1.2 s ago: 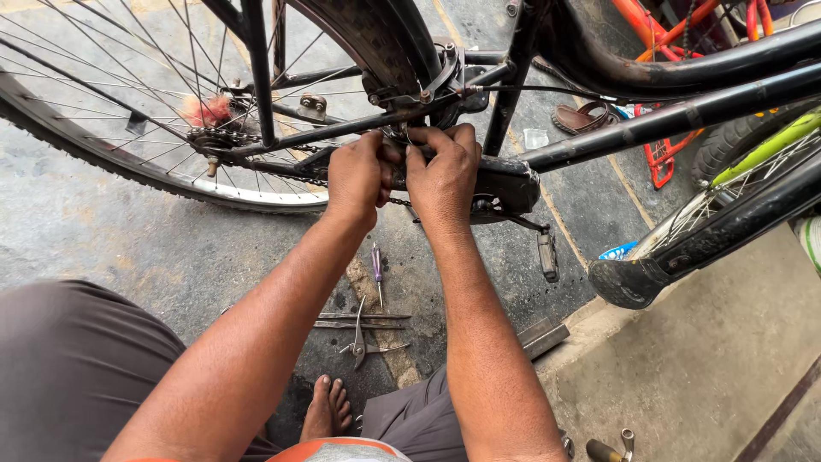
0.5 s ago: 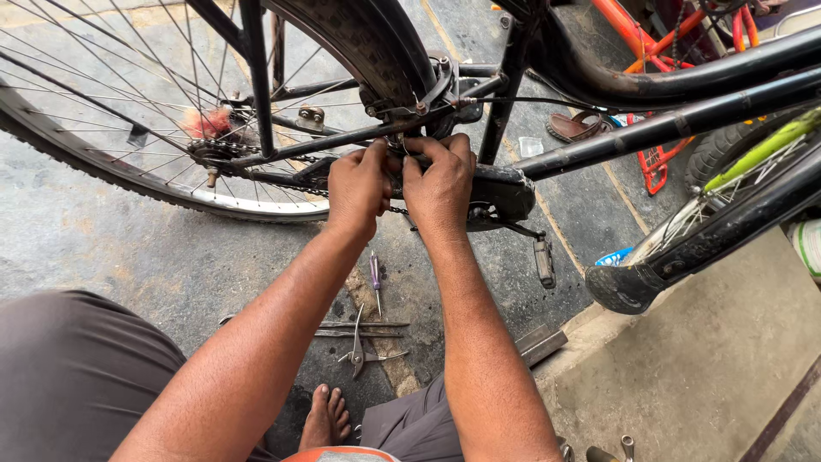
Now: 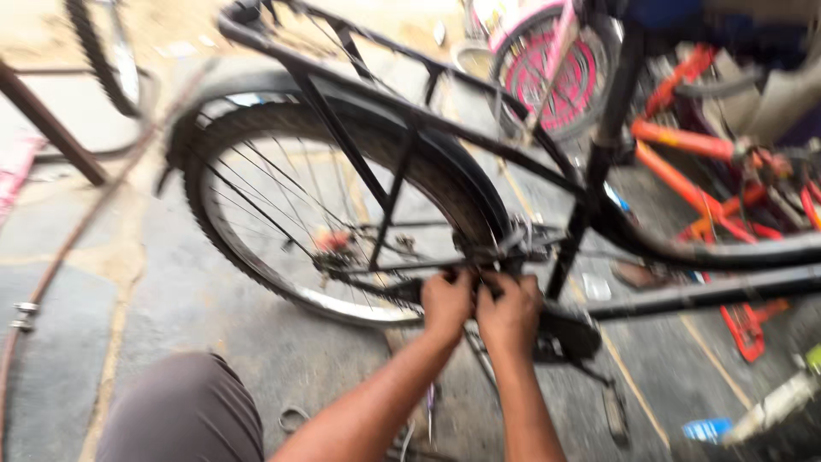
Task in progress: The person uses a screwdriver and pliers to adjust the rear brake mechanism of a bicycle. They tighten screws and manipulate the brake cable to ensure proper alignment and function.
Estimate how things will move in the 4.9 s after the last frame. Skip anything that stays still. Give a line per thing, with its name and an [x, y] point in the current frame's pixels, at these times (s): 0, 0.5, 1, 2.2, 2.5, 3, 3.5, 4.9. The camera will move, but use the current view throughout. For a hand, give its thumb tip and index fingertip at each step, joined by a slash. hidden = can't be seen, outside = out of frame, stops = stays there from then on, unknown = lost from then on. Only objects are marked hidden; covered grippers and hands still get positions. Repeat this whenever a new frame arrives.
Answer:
left hand: [473, 260]/[466, 267] [469, 278]/[480, 268] [473, 276]/[472, 271] [479, 291]/[473, 275] [465, 276]/[467, 274] [482, 286]/[475, 278] [466, 334]/[458, 334] [478, 284]/[472, 274]
right hand: [483, 287]/[488, 273] [487, 282]/[488, 271] [485, 277]/[490, 272] [495, 288]/[503, 275] [483, 291]/[498, 274] [501, 284]/[502, 275] [509, 302]/[506, 292] [503, 285]/[492, 282]

